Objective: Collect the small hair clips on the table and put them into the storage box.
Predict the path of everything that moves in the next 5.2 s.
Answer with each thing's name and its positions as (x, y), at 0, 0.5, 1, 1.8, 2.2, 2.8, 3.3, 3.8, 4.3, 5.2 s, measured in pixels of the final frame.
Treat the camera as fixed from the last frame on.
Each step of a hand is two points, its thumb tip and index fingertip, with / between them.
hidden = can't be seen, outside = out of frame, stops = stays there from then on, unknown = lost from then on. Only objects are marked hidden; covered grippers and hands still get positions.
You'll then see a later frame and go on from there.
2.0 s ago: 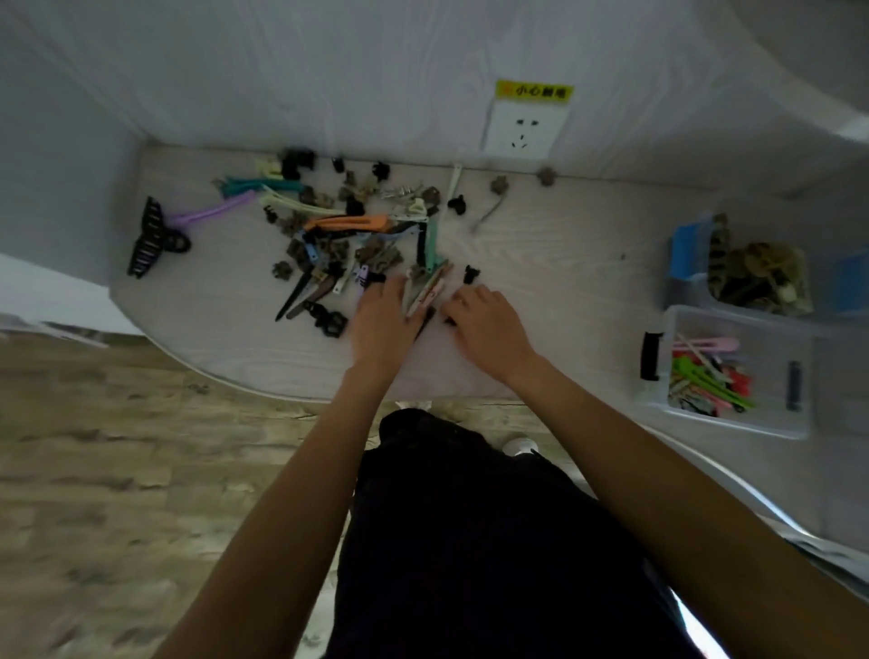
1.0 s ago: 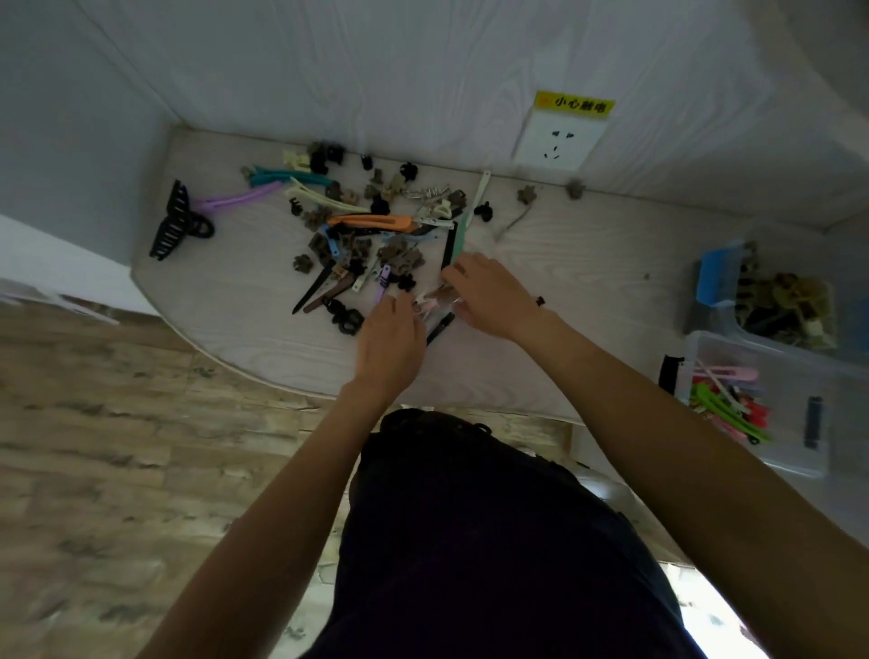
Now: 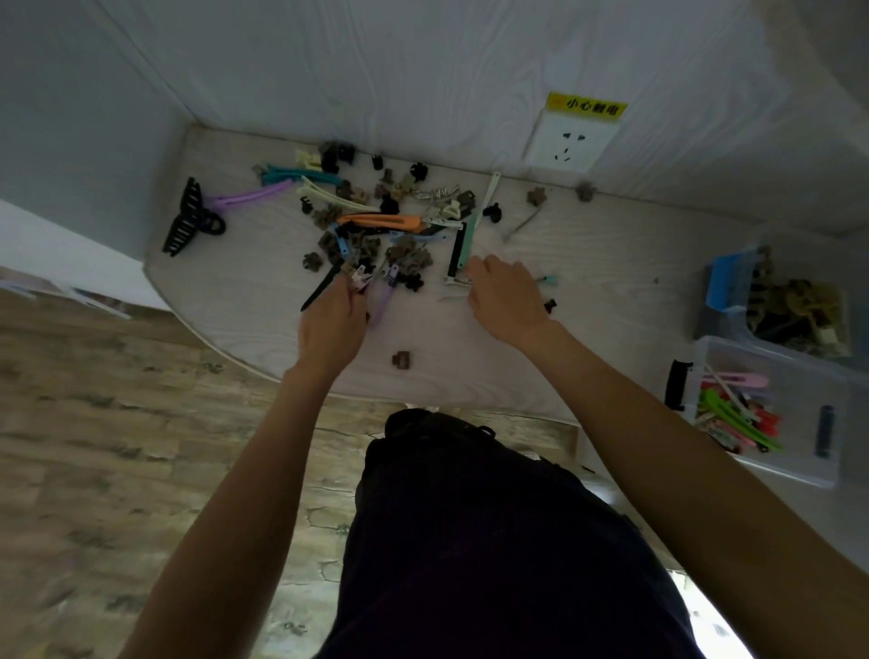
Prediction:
long orange clip: (380, 221) (380, 221) (380, 221) (380, 221) (380, 221) (380, 221) (380, 221) (380, 221) (380, 221) (405, 207)
long brown clip: (341, 291) (341, 291) (341, 291) (341, 291) (341, 291) (341, 291) (341, 291) (341, 291) (345, 285) (340, 257)
long black clip: (319, 289) (319, 289) (319, 289) (319, 289) (319, 289) (319, 289) (319, 289) (336, 276) (337, 288) (305, 262)
bunch of small flat clips: (360, 279) (390, 289) (449, 265) (528, 216) (690, 331) (740, 397) (747, 396) (747, 396) (747, 396) hidden
small pale green clips: (546, 281) (489, 266) (522, 278) (629, 257) (754, 395) hidden hidden hidden hidden hidden
left hand: (354, 290)/(351, 294) (391, 296)/(375, 288) (437, 270)/(429, 250) (539, 213)/(519, 214) (715, 348)/(696, 334) (752, 404)/(787, 382) (395, 294)/(391, 277) (350, 293)/(333, 269) (341, 293)/(332, 283) (347, 270)/(328, 261)
right hand: (476, 283)/(472, 266) (496, 267)/(504, 261) (550, 291)/(548, 280) (640, 264)/(637, 268) (764, 400)/(762, 396) (801, 437)/(799, 400) (531, 335)/(514, 319) (390, 293)/(361, 261) (405, 245)/(400, 228) (414, 224)/(415, 218)

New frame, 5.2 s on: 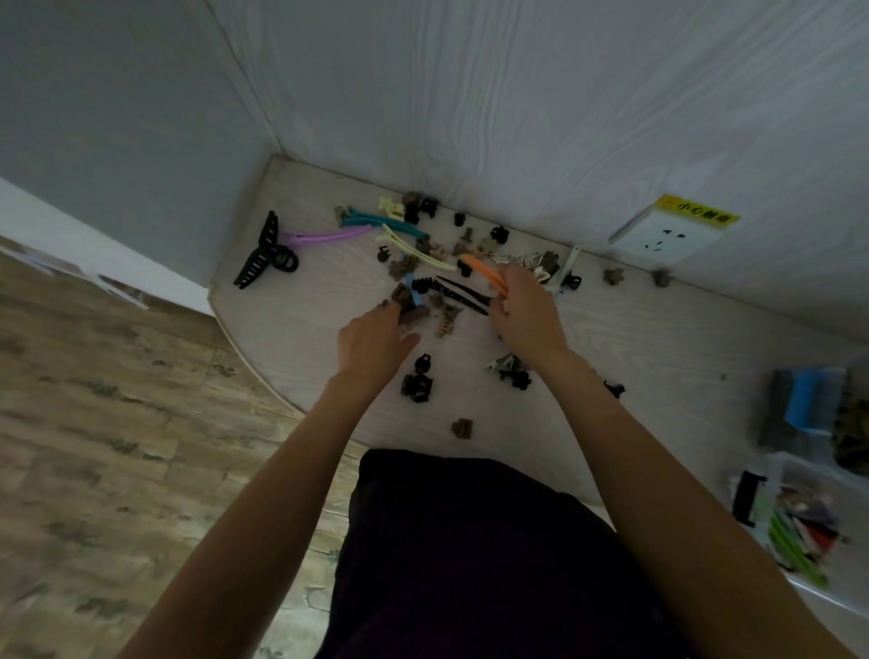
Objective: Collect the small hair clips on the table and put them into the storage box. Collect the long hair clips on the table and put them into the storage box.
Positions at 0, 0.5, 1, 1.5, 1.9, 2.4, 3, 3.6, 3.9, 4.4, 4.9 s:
long purple clip: (330, 235) (330, 235) (330, 235) (330, 235) (336, 226) (366, 236) (426, 264) (728, 447) (795, 480) (849, 552) hidden
long orange clip: (485, 272) (465, 284) (462, 289) (435, 233) (398, 251) (448, 257) (568, 309) (848, 525) (783, 521) (810, 565) (810, 565)
long cream clip: (417, 250) (417, 250) (417, 250) (417, 250) (429, 246) (446, 242) (560, 290) (846, 501) (832, 501) (809, 500) (787, 499)
long brown clip: (413, 314) (376, 296) (416, 283) (404, 297) (342, 231) (377, 263) (440, 264) (757, 469) (822, 505) hidden hidden
long black clip: (379, 316) (364, 300) (409, 277) (391, 294) (380, 270) (367, 243) (420, 269) (724, 458) (800, 475) hidden hidden
left hand: (417, 328)/(396, 313) (377, 310)/(364, 312) (409, 284)/(422, 258) (404, 301)/(402, 284) (328, 231)/(316, 223) (354, 262)/(349, 250) (429, 283)/(420, 284) (724, 461)/(721, 438) (798, 490)/(809, 457) (822, 571)/outside (742, 505)/(756, 476)
right hand: (494, 293)/(495, 286) (469, 310)/(481, 299) (468, 303)/(474, 285) (438, 249)/(451, 243) (414, 249)/(423, 245) (450, 269)/(463, 254) (563, 314)/(574, 310) (827, 521)/(841, 529) (796, 542)/(806, 500) (864, 598)/(868, 572) (794, 543)/(772, 517)

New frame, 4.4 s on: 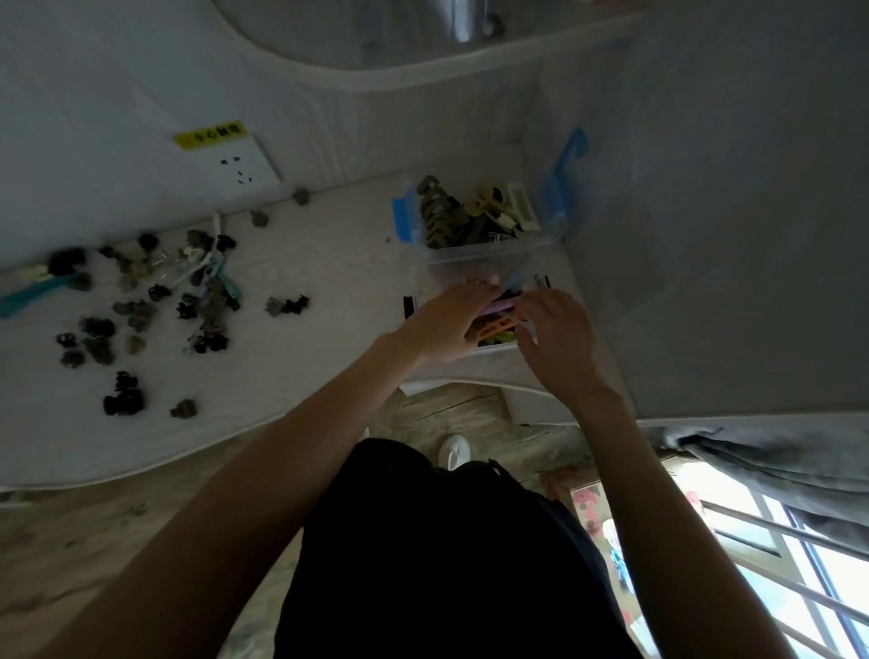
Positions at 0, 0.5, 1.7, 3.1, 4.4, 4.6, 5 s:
long cream clip: (440, 287) (434, 297) (445, 304) (445, 304) (445, 304) hidden hidden
mint green clip: (230, 287) (230, 287) (248, 275) (241, 217) hidden hidden hidden
left hand: (480, 332)/(500, 281) (384, 323)/(390, 295) (175, 303)/(181, 282) (167, 270)/(172, 272) (177, 330)/(170, 317) (203, 326)/(181, 319) (199, 334)/(183, 338)
right hand: (524, 331)/(519, 311) (444, 326)/(438, 317) (256, 282)/(268, 282) (241, 214)/(241, 230) (220, 279)/(233, 286) (209, 299)/(207, 290) (221, 311)/(227, 305)

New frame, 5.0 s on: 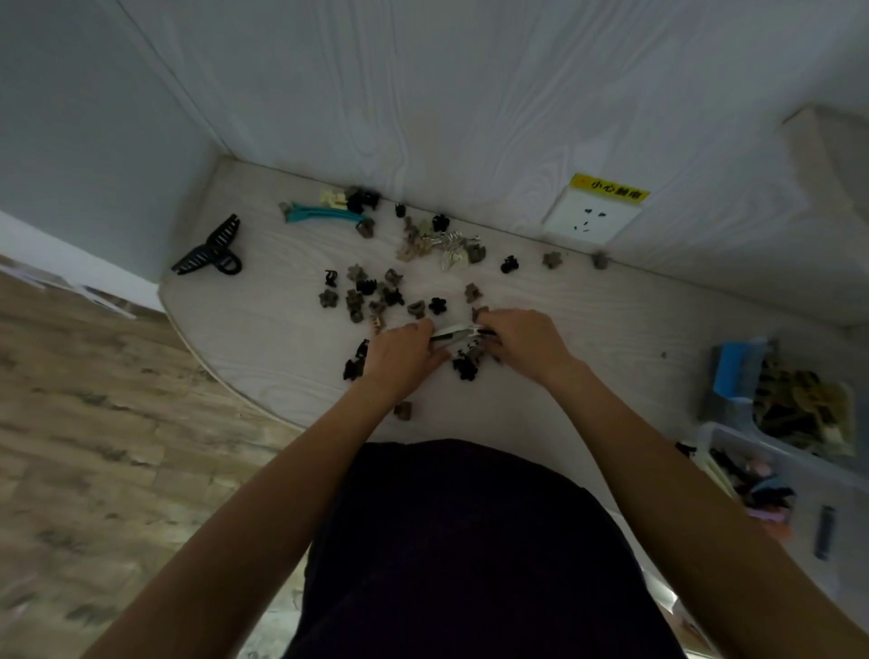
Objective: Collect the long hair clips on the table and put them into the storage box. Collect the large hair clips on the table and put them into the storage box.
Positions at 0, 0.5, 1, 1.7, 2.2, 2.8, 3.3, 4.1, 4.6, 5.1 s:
large black claw clip: (212, 250) (212, 250) (212, 250) (212, 250) (212, 250) (212, 250) (212, 250) (212, 250) (226, 248) (328, 252)
long teal clip: (322, 213) (322, 213) (330, 212) (330, 242) (575, 386) (746, 517) stops
silver metal claw clip: (448, 243) (448, 243) (448, 243) (448, 243) (448, 243) (448, 243) (448, 243) (448, 243) (426, 229) (448, 261)
left hand: (447, 343)/(425, 333) (374, 308)/(366, 303) (318, 216)/(304, 198) (299, 256)/(293, 268) (551, 380)/(525, 384) (772, 509)/(741, 487) (701, 487)/(721, 477) (411, 365)/(370, 309) (228, 285)/(208, 239) (323, 259)/(312, 229)
right hand: (480, 334)/(483, 329) (481, 285)/(485, 283) (356, 230)/(352, 209) (390, 270)/(406, 259) (709, 449)/(718, 426) (825, 558)/(865, 519) (766, 540)/(748, 518) (448, 371)/(485, 321) (412, 240)/(433, 215) (436, 255)/(435, 239)

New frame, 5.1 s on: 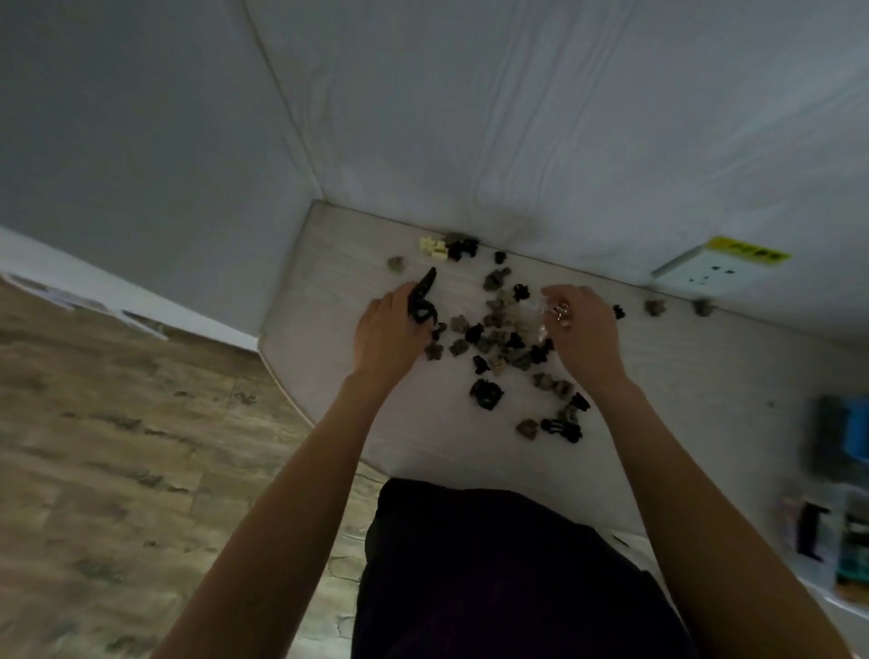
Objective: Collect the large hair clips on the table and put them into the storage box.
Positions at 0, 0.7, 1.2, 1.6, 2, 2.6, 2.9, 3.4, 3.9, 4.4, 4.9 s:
large black claw clip: (421, 299) (801, 399) outside outside outside outside outside stops
silver metal claw clip: (558, 312) outside outside hidden hidden hidden hidden hidden hidden hidden hidden
handful of mini black and brown claw clips: hidden hidden hidden hidden hidden hidden hidden (545, 411) (510, 392) (523, 399) (534, 395)
left hand: (429, 313)/(414, 280) (855, 460)/(848, 400) outside outside outside outside outside (492, 405)/(435, 351) (505, 418)/(492, 349) (522, 428)/(516, 373) (535, 396)/(531, 382)
right hand: (549, 309)/(545, 291) outside outside outside outside outside outside (560, 468)/(604, 385) (505, 423)/(550, 385) (516, 417)/(542, 395) (529, 406)/(535, 376)

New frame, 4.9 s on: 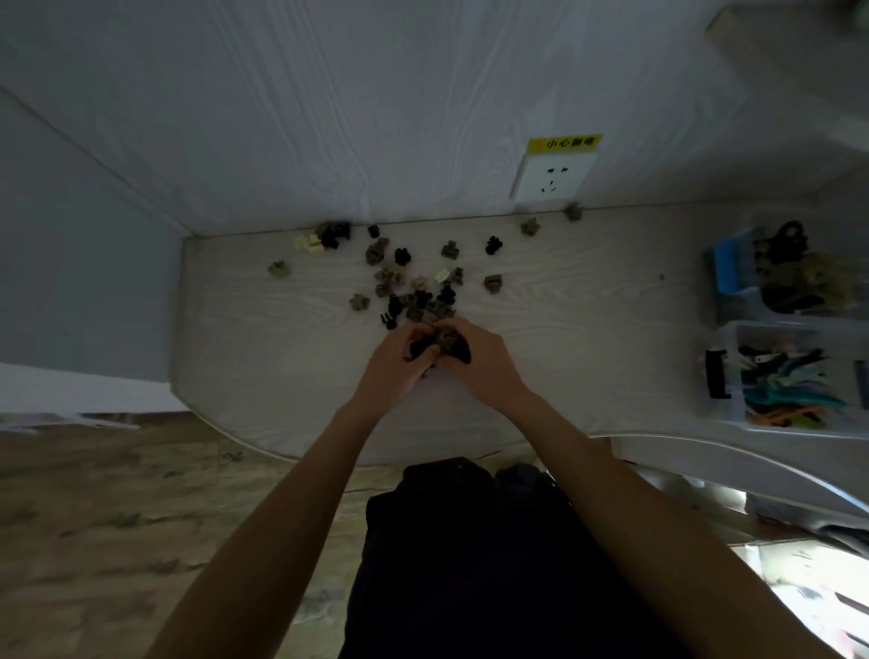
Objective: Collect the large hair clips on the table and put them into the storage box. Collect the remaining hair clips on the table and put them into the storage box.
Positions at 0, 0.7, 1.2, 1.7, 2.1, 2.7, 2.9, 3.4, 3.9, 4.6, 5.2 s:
handful of mini black and brown claw clips: (439, 344) (801, 269) (820, 289) (807, 284) hidden hidden hidden hidden hidden hidden hidden
handful of mini brown and black claw clips: (421, 304) (421, 304) (421, 304) (421, 304) (421, 304) (447, 308) (445, 308) (452, 310) (595, 292) (823, 280) (816, 289)
left hand: (439, 344)/(435, 334) (817, 271)/(803, 253) (806, 295)/(803, 269) (526, 325)/(523, 313) (403, 330)/(344, 287) (462, 334)/(421, 294) (448, 326)/(422, 292) (452, 325)/(437, 296) (580, 289)/(579, 276) (779, 283)/(824, 242) (521, 264)/(524, 255)
right hand: (437, 355)/(436, 326) (789, 278)/(809, 247) (849, 291)/(828, 265) (619, 289)/(605, 260) (525, 242)/(524, 222) (453, 347)/(461, 293) (446, 337)/(458, 290) (451, 320)/(449, 293) (579, 296)/(583, 272) (809, 290)/(840, 255) (581, 299)/(577, 285)

